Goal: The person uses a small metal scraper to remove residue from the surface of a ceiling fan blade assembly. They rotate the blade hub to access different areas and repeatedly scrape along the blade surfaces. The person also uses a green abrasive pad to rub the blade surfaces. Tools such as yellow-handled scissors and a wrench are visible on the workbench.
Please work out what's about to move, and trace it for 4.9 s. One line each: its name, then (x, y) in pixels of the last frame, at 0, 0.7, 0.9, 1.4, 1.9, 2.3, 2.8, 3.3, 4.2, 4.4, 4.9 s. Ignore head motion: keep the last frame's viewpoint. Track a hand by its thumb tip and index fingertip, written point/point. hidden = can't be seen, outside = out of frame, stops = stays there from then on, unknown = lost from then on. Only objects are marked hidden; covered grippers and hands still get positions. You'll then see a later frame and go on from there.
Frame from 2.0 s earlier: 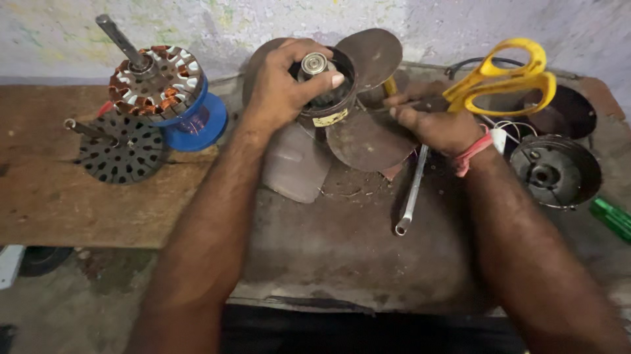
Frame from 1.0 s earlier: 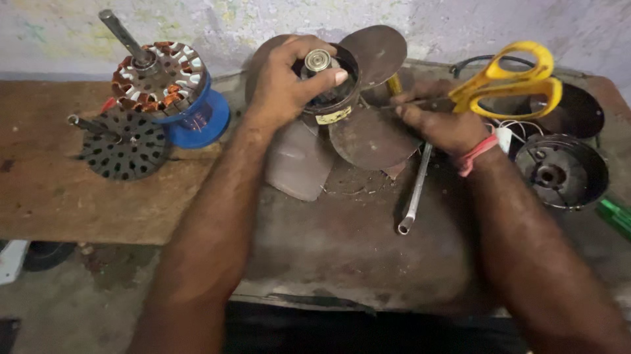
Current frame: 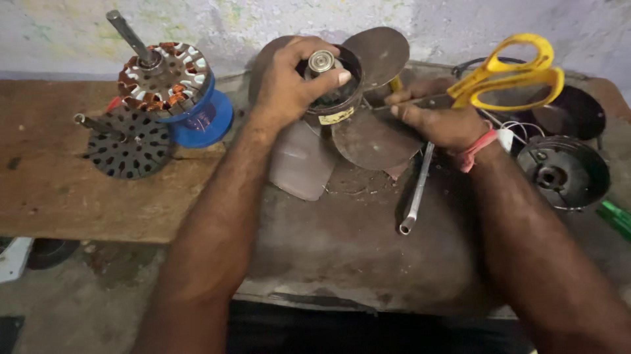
yellow-handled scissors: (467, 90) (461, 104) (456, 89) (441, 106) (461, 89) (465, 97) (460, 95) (447, 96) (462, 113) (461, 99) (462, 112)
right hand: (394, 108)/(386, 99) (384, 118)/(380, 105) (378, 114)/(370, 104) (376, 117)/(368, 105) (377, 102)/(369, 102) (396, 113)/(390, 106) (394, 112)/(393, 103) (391, 107)/(393, 100) (385, 129)/(382, 123) (392, 108)/(394, 103) (393, 123)/(391, 115)

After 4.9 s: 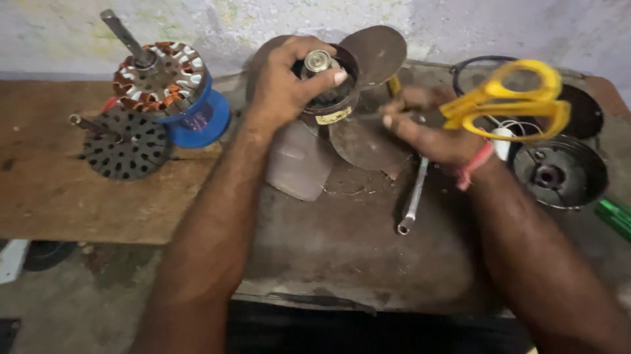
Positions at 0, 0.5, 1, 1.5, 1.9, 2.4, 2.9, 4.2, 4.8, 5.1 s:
yellow-handled scissors: (461, 112) (474, 102) (455, 120) (463, 106) (465, 91) (418, 147) (457, 99) (413, 111) (405, 131) (417, 144)
brown four-blade fan assembly with motor hub: (326, 92) (329, 94) (326, 94) (329, 92) (328, 92) (324, 85) (316, 84) (322, 89) (329, 90) (332, 91)
left hand: (338, 79)/(329, 56) (340, 80)/(333, 58) (338, 81)/(329, 57) (339, 78)/(331, 55) (340, 78)/(333, 54) (333, 74)/(339, 50) (362, 124)/(358, 100) (334, 72)/(315, 37) (344, 84)/(327, 48) (348, 88)/(328, 51)
right hand: (392, 124)/(390, 116) (403, 118)/(399, 111) (401, 131)/(395, 116) (391, 127)/(387, 119) (391, 125)/(381, 113) (350, 146)/(341, 126) (412, 102)/(388, 107) (367, 121)/(362, 117) (358, 135)/(365, 130) (369, 136)/(374, 134)

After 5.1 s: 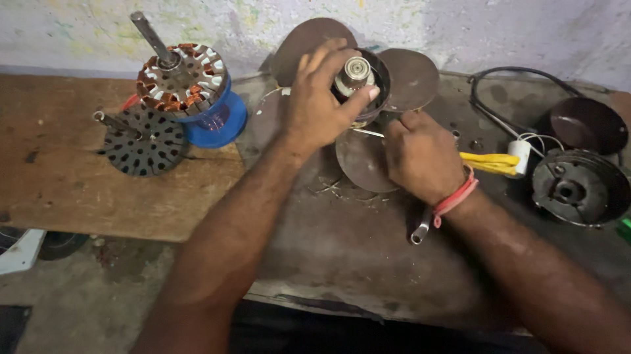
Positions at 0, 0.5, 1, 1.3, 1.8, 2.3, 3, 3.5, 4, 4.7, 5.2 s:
yellow-handled scissors: (438, 151) (431, 150) (435, 139) (429, 143) (427, 134) (424, 133) (433, 152) (425, 139) (430, 130) (435, 149) (433, 135)
right hand: (389, 142)/(394, 140) (386, 151)/(389, 151) (391, 137)/(392, 135) (393, 152)/(392, 150) (394, 150)/(388, 145) (391, 149)/(384, 144) (398, 171)/(391, 165) (398, 165)/(393, 155) (393, 145)/(386, 138) (407, 170)/(394, 159) (391, 148)/(389, 143)

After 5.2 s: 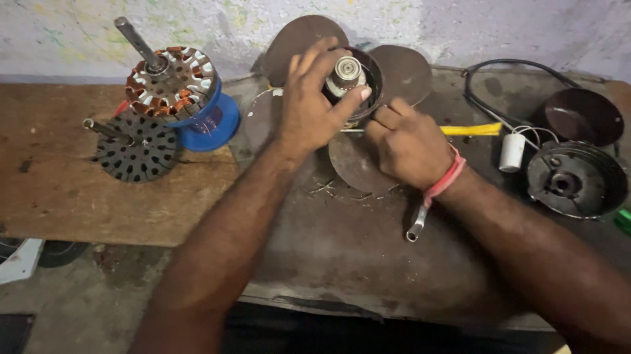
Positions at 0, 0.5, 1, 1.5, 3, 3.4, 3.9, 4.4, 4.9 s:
yellow-handled scissors: (422, 130) (414, 152) (416, 146) (409, 135) (475, 179) (478, 158) (468, 136) (461, 155) (482, 131)
brown four-blade fan assembly with motor hub: (347, 92) (345, 91) (346, 92) (348, 93) (346, 98) (328, 87) (299, 78) (302, 87) (310, 86)
left hand: (364, 93)/(346, 53) (363, 92)/(345, 54) (363, 93)/(345, 55) (362, 93)/(346, 54) (364, 150)/(373, 153) (362, 144)/(364, 136) (353, 130)/(349, 118) (352, 136)/(355, 122) (359, 138)/(358, 133)
right hand: (381, 145)/(378, 140) (378, 170)/(377, 167) (391, 174)/(371, 161) (379, 163)/(376, 156) (423, 174)/(422, 161) (429, 143)/(425, 132) (423, 114)/(416, 111) (420, 125)/(428, 117) (423, 115)/(426, 110)

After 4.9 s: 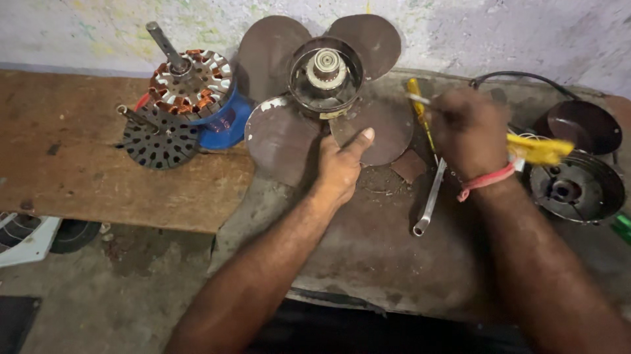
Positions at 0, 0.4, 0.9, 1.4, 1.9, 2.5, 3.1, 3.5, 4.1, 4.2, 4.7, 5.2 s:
yellow-handled scissors: (487, 131) (474, 148) (470, 167) (468, 165) (471, 167) (476, 178) (460, 202) (462, 205) (469, 191) (487, 159) (403, 161) (280, 100)
brown four-blade fan assembly with motor hub: (325, 84) (328, 83) (324, 82) (331, 87) (336, 88) (338, 89) (341, 91) (342, 91) (335, 84) (331, 85) (357, 83) (357, 83)
left hand: (369, 134)/(369, 130) (370, 135)/(371, 124) (367, 135)/(366, 125) (372, 138)/(370, 135) (372, 143)/(372, 134) (371, 145)/(370, 137) (372, 145)/(372, 139) (374, 145)/(374, 134) (356, 144)/(361, 138) (343, 148)/(351, 140) (391, 141)/(412, 116) (333, 121)/(330, 103)
right hand: (432, 114)/(435, 110) (423, 136)/(423, 129) (427, 152)/(414, 138) (425, 155)/(416, 143) (428, 154)/(417, 139) (419, 164)/(419, 157) (412, 188)/(406, 173) (416, 185)/(413, 178) (425, 166)/(420, 147) (474, 126)/(477, 94) (392, 96)/(378, 77) (427, 116)/(435, 102)

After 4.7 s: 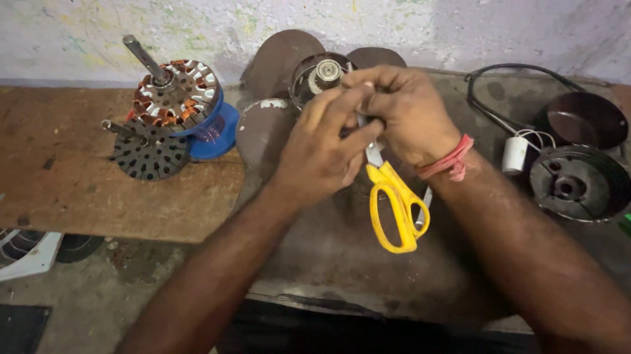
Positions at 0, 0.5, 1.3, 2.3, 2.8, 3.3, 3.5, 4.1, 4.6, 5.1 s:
yellow-handled scissors: (377, 165) (248, 110) (267, 161) (255, 164) (277, 185) (274, 182) (277, 175) (251, 147) (278, 192) (279, 169)
left hand: (364, 146)/(380, 120) (303, 128)/(300, 110) (325, 154)/(320, 151) (307, 139)/(303, 139) (321, 157)/(315, 150) (319, 170)/(317, 155) (321, 160)/(316, 159) (306, 134)/(301, 129) (329, 180)/(325, 177) (318, 148)/(318, 149)
right hand: (364, 100)/(349, 82) (407, 118)/(416, 103) (369, 178)/(367, 119) (364, 179)/(365, 124) (367, 178)/(365, 122) (366, 176)/(366, 122) (367, 180)/(364, 120) (365, 180)/(366, 127) (368, 180)/(365, 124) (369, 177)/(367, 125)

